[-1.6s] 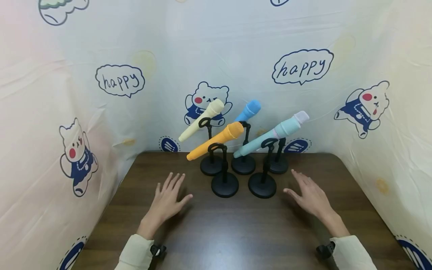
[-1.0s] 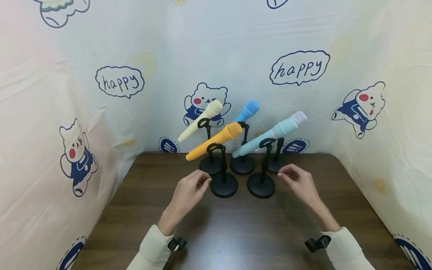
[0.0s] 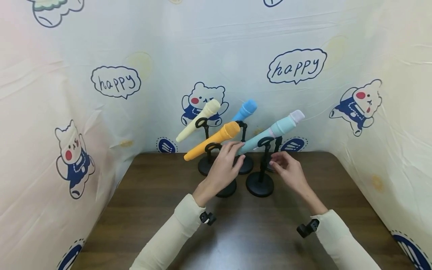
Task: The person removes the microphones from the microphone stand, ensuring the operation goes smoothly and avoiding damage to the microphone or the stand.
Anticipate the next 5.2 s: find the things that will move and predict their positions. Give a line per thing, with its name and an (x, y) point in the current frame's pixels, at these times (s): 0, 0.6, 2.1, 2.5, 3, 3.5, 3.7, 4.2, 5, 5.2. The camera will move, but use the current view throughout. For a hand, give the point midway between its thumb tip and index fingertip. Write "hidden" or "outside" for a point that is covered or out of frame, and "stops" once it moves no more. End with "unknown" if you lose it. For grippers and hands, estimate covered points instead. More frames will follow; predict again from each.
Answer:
mint green toy microphone: (264, 138) (264, 138) (267, 140) (265, 144) (256, 151) (242, 157) (239, 159) (236, 161) stops
black microphone stand: (262, 170) (262, 170) (263, 173) (263, 178) (256, 186) (244, 193) (242, 195) stops
left hand: (239, 151) (252, 141) (261, 140) (258, 144) (250, 152) (237, 159) (234, 161) (231, 163) (229, 165) (228, 165)
right hand: (266, 160) (260, 158) (257, 167) (256, 171) (248, 179) (236, 188) (233, 190) stops

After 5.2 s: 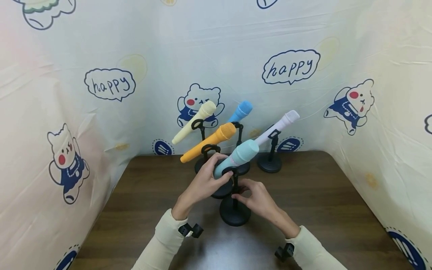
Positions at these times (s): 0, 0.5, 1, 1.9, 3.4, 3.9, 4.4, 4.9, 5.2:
mint green toy microphone: (231, 163) (228, 164) (222, 168) (223, 169) (224, 167) (224, 162) (223, 155) (222, 149) (221, 145)
left hand: (224, 166) (220, 168) (220, 168) (218, 164) (222, 157) (222, 153) (222, 145) (221, 138) (220, 133)

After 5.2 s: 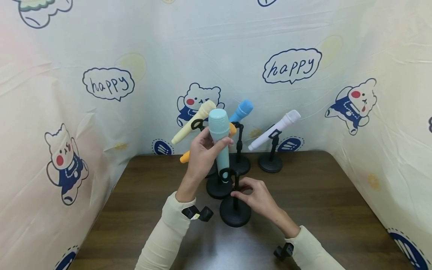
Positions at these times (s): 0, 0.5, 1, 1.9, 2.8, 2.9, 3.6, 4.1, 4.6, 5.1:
mint green toy microphone: (221, 146) (216, 133) (200, 131) (163, 147) (142, 172) (138, 178) (125, 197) (120, 205) (121, 212) (121, 212)
left hand: (220, 133) (213, 119) (194, 112) (164, 128) (144, 154) (140, 158) (124, 178) (121, 188) (121, 193) (121, 194)

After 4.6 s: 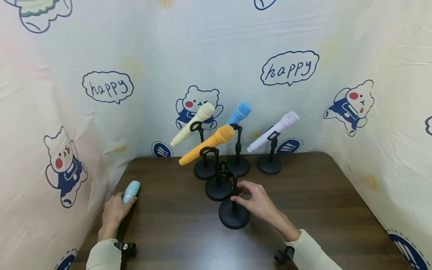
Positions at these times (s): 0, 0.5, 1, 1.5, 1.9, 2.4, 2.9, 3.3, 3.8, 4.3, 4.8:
left hand: (121, 196) (120, 196) (122, 182) (182, 166) (223, 168) (224, 168) (224, 169) (224, 169) (226, 169) (226, 169) (222, 169)

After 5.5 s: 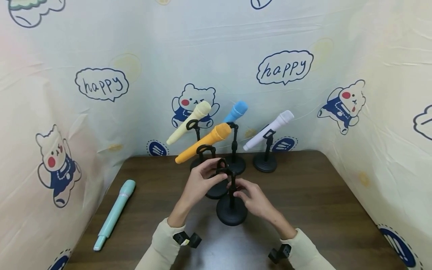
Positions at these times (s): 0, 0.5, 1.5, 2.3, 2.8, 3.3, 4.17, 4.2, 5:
left hand: (218, 168) (218, 169) (218, 169) (218, 170) (219, 178) stops

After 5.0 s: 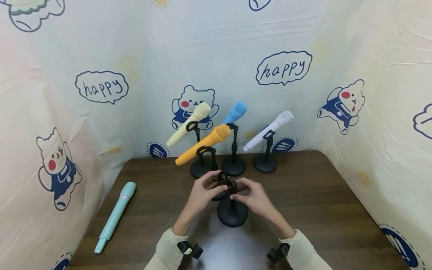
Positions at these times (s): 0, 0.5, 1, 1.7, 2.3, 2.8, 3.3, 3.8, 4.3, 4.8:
black microphone stand: (232, 201) (232, 201) (233, 201) (232, 200) (234, 201) (246, 196) (259, 189) (274, 184) (289, 174) (299, 166)
left hand: (219, 180) (219, 180) (219, 181) (219, 180) (221, 180) (220, 176) (206, 166) (196, 154) (200, 160) (204, 159)
right hand: (225, 192) (223, 190) (224, 192) (224, 192) (227, 192) (240, 185) (256, 178) (273, 172) (290, 162) (300, 153)

